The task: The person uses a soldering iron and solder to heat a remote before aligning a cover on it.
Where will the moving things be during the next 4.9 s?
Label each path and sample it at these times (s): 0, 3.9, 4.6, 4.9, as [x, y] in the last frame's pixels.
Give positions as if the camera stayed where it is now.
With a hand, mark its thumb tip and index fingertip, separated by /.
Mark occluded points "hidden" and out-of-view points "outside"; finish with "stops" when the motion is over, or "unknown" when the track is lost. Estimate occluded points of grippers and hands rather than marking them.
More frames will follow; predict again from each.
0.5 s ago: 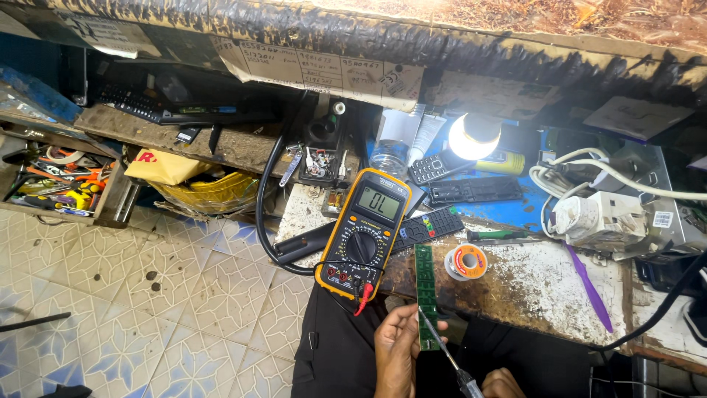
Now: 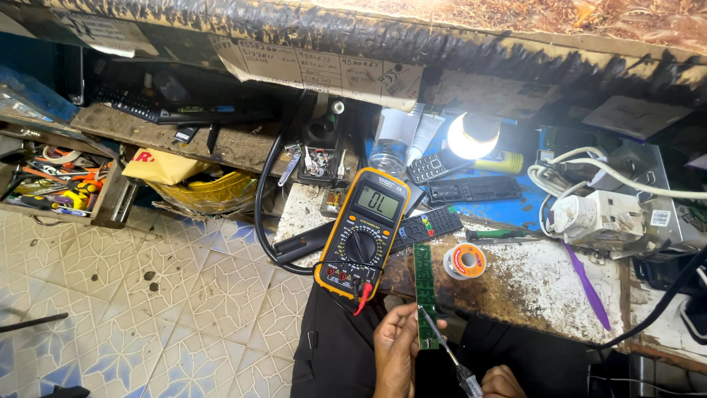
soldering iron: [468, 381] hidden [473, 366] [461, 343]

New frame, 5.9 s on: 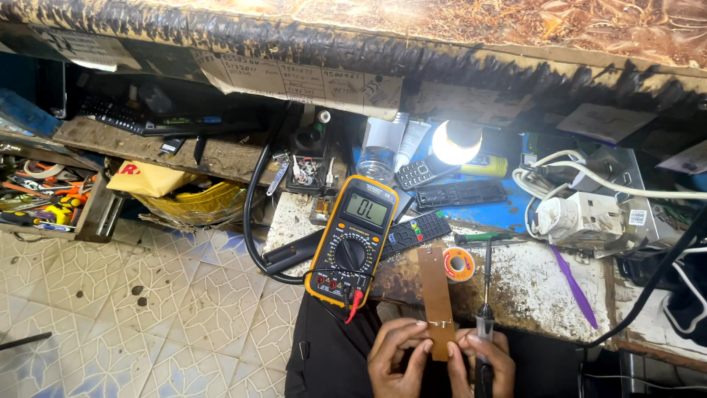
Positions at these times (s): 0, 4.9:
green remote circuit board: [436, 303] [422, 304]
soldering iron: [485, 325] [465, 366]
left hand: [428, 339]/[426, 325] [412, 320]/[412, 316]
right hand: [451, 346]/[474, 338] [470, 392]/[454, 389]

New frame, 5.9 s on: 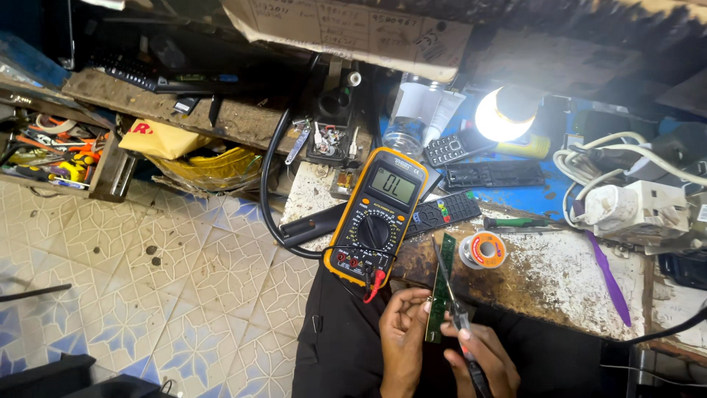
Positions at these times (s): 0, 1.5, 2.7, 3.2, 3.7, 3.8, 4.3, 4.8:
green remote circuit board: [441, 287] [440, 286] [433, 285] [432, 281] [431, 279] stops
soldering iron: [462, 322] [486, 326] [476, 326] [460, 323] [458, 319] stops
right hand: [447, 353]/[459, 334] [437, 339]/[464, 335] [436, 334]/[454, 334] [435, 336]/[439, 333] [433, 334]/[438, 330] [430, 334]/[436, 330] [428, 334]/[435, 330] [424, 334]/[434, 332]

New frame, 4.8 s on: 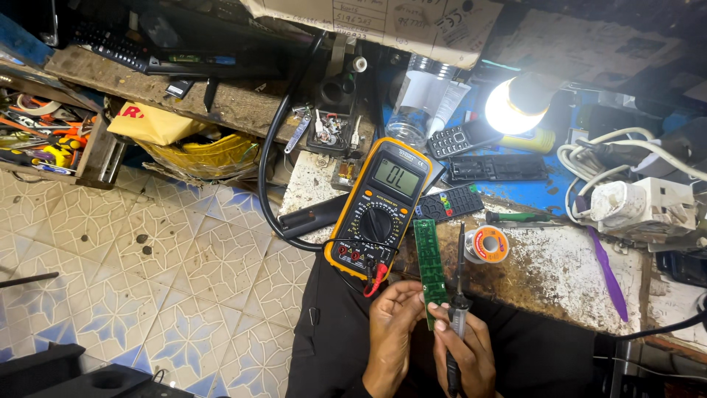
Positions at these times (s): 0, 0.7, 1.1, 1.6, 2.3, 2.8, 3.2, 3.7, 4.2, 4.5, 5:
soldering iron: [458, 313] [457, 313] [456, 312] [455, 311] [508, 337] [496, 340] [496, 337] [499, 335] [498, 334] [508, 333] [487, 306]
right hand: [429, 329]/[440, 328] [430, 331]/[439, 327] [430, 330]/[437, 325] [430, 327]/[437, 323] [527, 368]/[524, 340] [517, 364]/[516, 345] [517, 361]/[515, 341] [524, 356]/[517, 340] [525, 352]/[517, 339] [538, 352]/[531, 334] [479, 337]/[488, 324]

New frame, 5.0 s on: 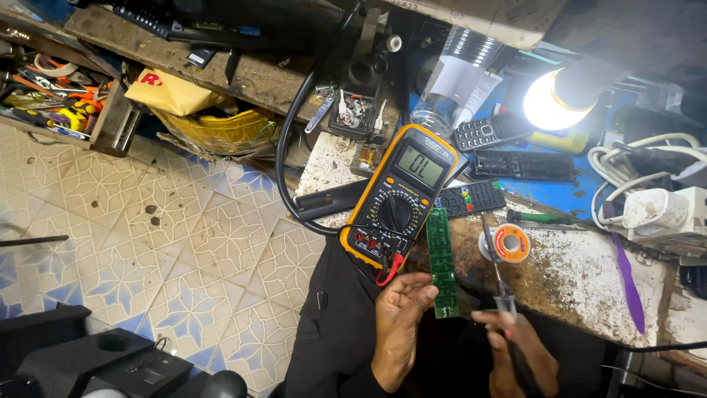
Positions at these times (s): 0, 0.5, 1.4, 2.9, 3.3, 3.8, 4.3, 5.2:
soldering iron: [506, 306] [469, 302] [491, 301] [483, 314] [521, 335] [514, 336] stops
left hand: [435, 289]/[430, 279] [437, 289]/[433, 279] [447, 286]/[446, 277] [443, 290]/[437, 276] stops
right hand: [495, 337]/[505, 324] [436, 321]/[451, 312] [458, 317]/[479, 314] [459, 349]/[468, 327] [538, 365]/[536, 344] [529, 365]/[524, 347] [525, 361]/[516, 358] [526, 359]/[518, 359]

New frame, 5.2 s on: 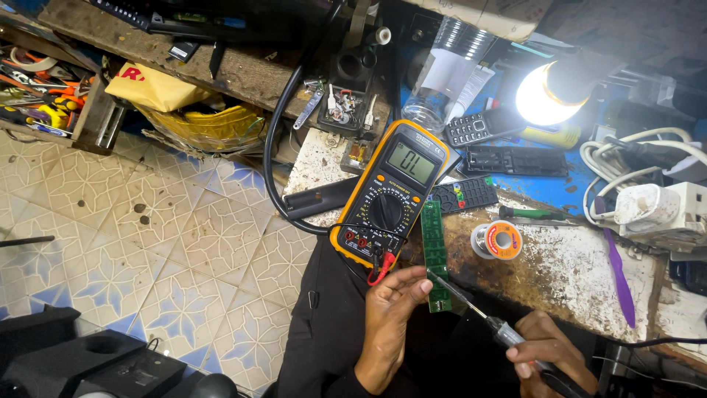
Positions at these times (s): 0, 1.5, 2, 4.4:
soldering iron: [507, 334] [523, 335] [522, 334] hidden
right hand: [519, 357]/[510, 357] [535, 371]/[531, 358] [540, 357]/[531, 348] unknown

